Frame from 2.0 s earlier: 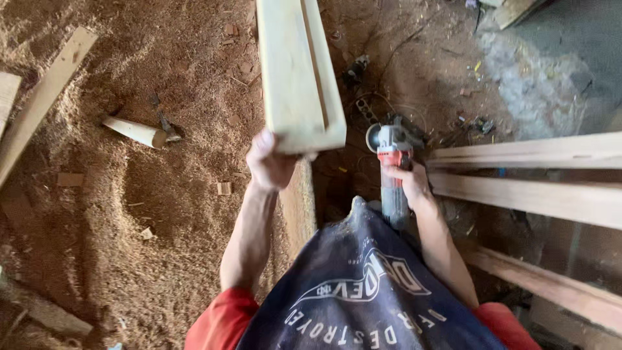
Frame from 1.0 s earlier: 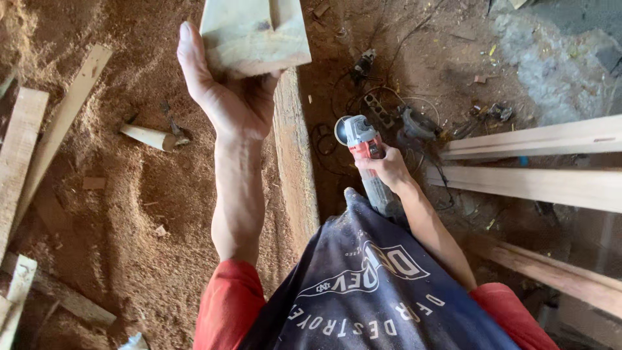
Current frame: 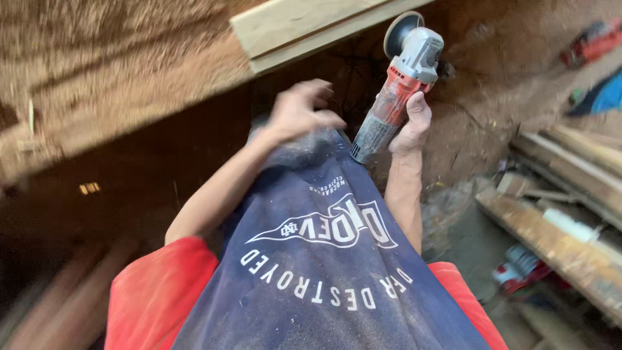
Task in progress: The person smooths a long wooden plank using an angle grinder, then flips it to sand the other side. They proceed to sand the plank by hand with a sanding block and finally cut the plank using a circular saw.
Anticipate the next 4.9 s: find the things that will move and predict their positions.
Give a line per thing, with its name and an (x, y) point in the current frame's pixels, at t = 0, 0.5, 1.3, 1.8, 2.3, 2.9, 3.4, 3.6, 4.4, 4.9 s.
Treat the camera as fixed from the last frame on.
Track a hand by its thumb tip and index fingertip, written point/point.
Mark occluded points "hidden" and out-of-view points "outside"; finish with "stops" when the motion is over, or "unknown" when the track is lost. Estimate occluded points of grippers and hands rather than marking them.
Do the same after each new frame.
long pale wooden plank: (340, 15) (340, 15) (340, 15) (340, 15) (340, 15) (340, 15) (340, 15) (340, 15) outside outside
red and grey angle grinder: (398, 89) (329, 86) (313, 86) (311, 92) (335, 55) (312, 58) (287, 65) (305, 63) (474, 26) (488, 86)
left hand: (331, 116)/(322, 82) (347, 154)/(327, 116) (324, 121)/(333, 102) (325, 135)/(327, 115) (273, 95)/(252, 52) (277, 100)/(255, 52) (274, 104)/(256, 55) (274, 104)/(253, 54) (334, 57)/(327, 5) (406, 14)/outside
right hand: (422, 95)/(399, 79) (318, 99)/(335, 84) (298, 98)/(318, 79) (300, 106)/(318, 80) (314, 64)/(333, 44) (290, 64)/(307, 44) (270, 77)/(289, 55) (288, 76)/(306, 53) (462, 28)/(462, 17) (484, 82)/(485, 70)

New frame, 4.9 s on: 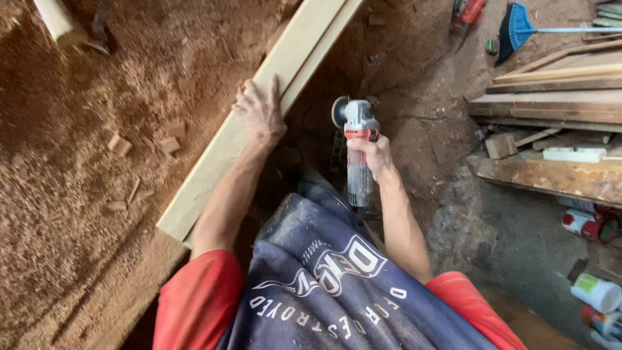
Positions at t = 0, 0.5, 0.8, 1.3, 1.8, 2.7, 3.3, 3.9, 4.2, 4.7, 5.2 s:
long pale wooden plank: (282, 78) (202, 159) (183, 213) (183, 216) (197, 203) (214, 184) (224, 170) (221, 178) (194, 212) (204, 201) (190, 220)
red and grey angle grinder: (359, 141) (330, 151) (257, 182) (203, 206) (289, 115) (280, 142) (329, 72) (280, 115) (215, 203) (141, 304) (196, 232)
left hand: (276, 125)/(272, 76) (159, 241)/(151, 214) (154, 278)/(136, 255) (162, 245)/(151, 242) (155, 251)/(152, 251) (195, 200)/(192, 202) (216, 194)/(191, 206) (218, 205)/(187, 198) (174, 258)/(141, 261) (103, 342)/(98, 338) (118, 333)/(102, 333)
right hand: (352, 142)/(350, 131) (321, 155)/(317, 139) (249, 196)/(247, 173) (199, 226)/(205, 194) (265, 114)/(262, 102) (267, 162)/(274, 135) (318, 89)/(328, 65) (272, 133)/(270, 112) (212, 225)/(212, 193) (144, 324)/(148, 284) (194, 254)/(191, 223)

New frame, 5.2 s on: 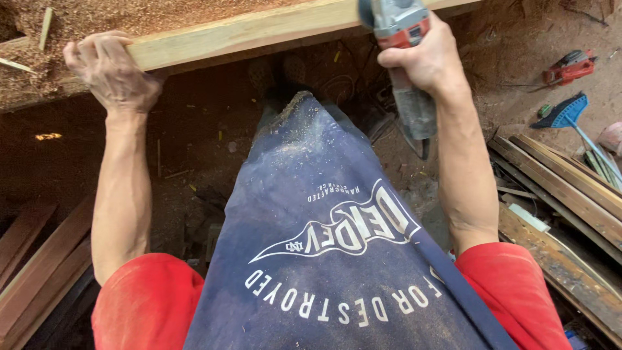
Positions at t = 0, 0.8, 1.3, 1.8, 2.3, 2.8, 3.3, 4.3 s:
long pale wooden plank: (301, 21) (328, 14) (350, 7) (343, 11) (276, 23) (326, 2) outside (360, 17)
red and grey angle grinder: (404, 41) (357, 54) (195, 67) (139, 82) (295, 68) (470, 72) (518, 92) (517, 118)
right hand: (382, 61)/(399, 25) (336, 67)/(347, 41) (184, 94)/(197, 48) (132, 107)/(148, 60) (276, 84)/(291, 50) (489, 60)/(464, 47) (544, 103)/(510, 80) (535, 124)/(511, 106)

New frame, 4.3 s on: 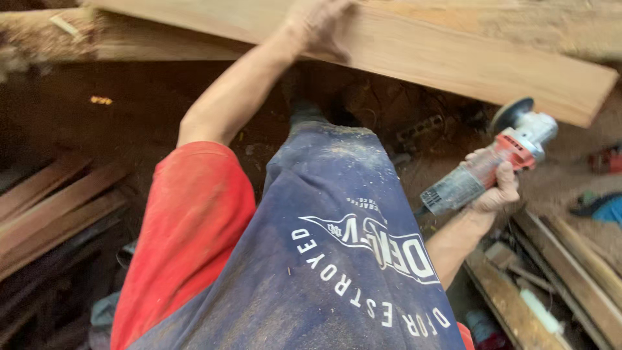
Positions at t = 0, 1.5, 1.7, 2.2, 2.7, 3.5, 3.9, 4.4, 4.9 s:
long pale wooden plank: (374, 44) (362, 36) (364, 35) (392, 21) (392, 21) (319, 51) (322, 56) (328, 51) (373, 41)
red and grey angle grinder: (496, 157) (479, 95) (482, 91) (423, 62) (287, 71) (351, 70) (450, 71) (348, 69) (237, 53)
left hand: (346, 72)/outside (346, 46)/(353, 19) (363, 56)/outside (419, 143)/(400, 96) (303, 149)/(295, 112) (163, 35)/(164, 32) (174, 50)/(156, 35) (164, 37)/(164, 19) (159, 38)/(153, 23)
right hand: (511, 166)/(494, 146) (510, 110)/(477, 78) (508, 104)/(474, 77) (429, 70)/(421, 56) (262, 82)/(292, 53) (329, 74)/(358, 54) (425, 71)/(440, 58) (327, 73)/(352, 53) (219, 64)/(244, 42)

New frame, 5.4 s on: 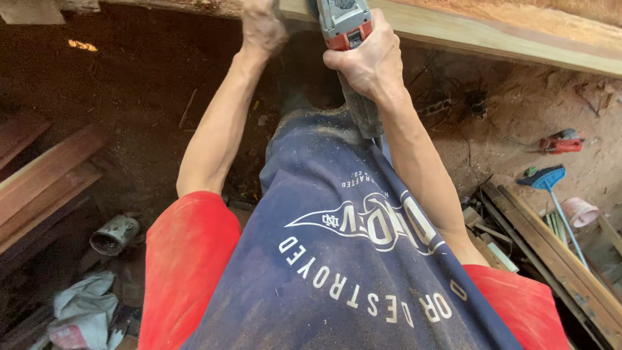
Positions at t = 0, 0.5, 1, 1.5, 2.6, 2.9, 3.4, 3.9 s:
long pale wooden plank: (471, 36) (474, 33) (447, 40) (392, 26) (403, 20) (426, 30) (441, 42) (445, 40)
red and grey angle grinder: (350, 41) (325, 35) (443, 71) (576, 89) (602, 96) outside outside outside
left hand: (289, 9)/outside (300, 6)/outside (296, 23)/outside (389, 38)/(405, 5) (457, 52)/(477, 19) (503, 63)/(528, 31) (513, 51)/(526, 39) (517, 50)/(531, 37)
right hand: (330, 56)/(356, 28) (309, 57)/(336, 21) (411, 79)/(435, 58) (532, 91)/(553, 74) (557, 102)/(574, 86) (602, 103)/(618, 92) outside outside

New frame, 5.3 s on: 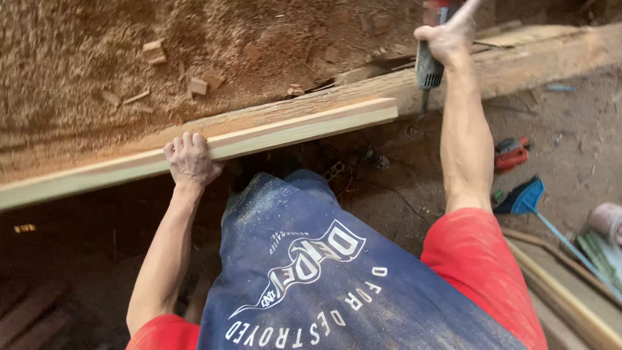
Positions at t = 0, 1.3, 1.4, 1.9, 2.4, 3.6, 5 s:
long pale wooden plank: (199, 154) (150, 187) (129, 191) (133, 172) (97, 187) outside outside
red and grey angle grinder: (435, 24) (350, 15) stops
left hand: (214, 155)/(200, 143) (170, 159)/(144, 148) (171, 163)/(136, 148) (165, 163)/(144, 142) (132, 198)/(122, 158) outside outside
right hand: (424, 32)/outside (314, 131)/(327, 108) (266, 149)/(281, 118) (220, 141)/(222, 114) (179, 140)/(189, 113) (1, 205)/(0, 206) outside

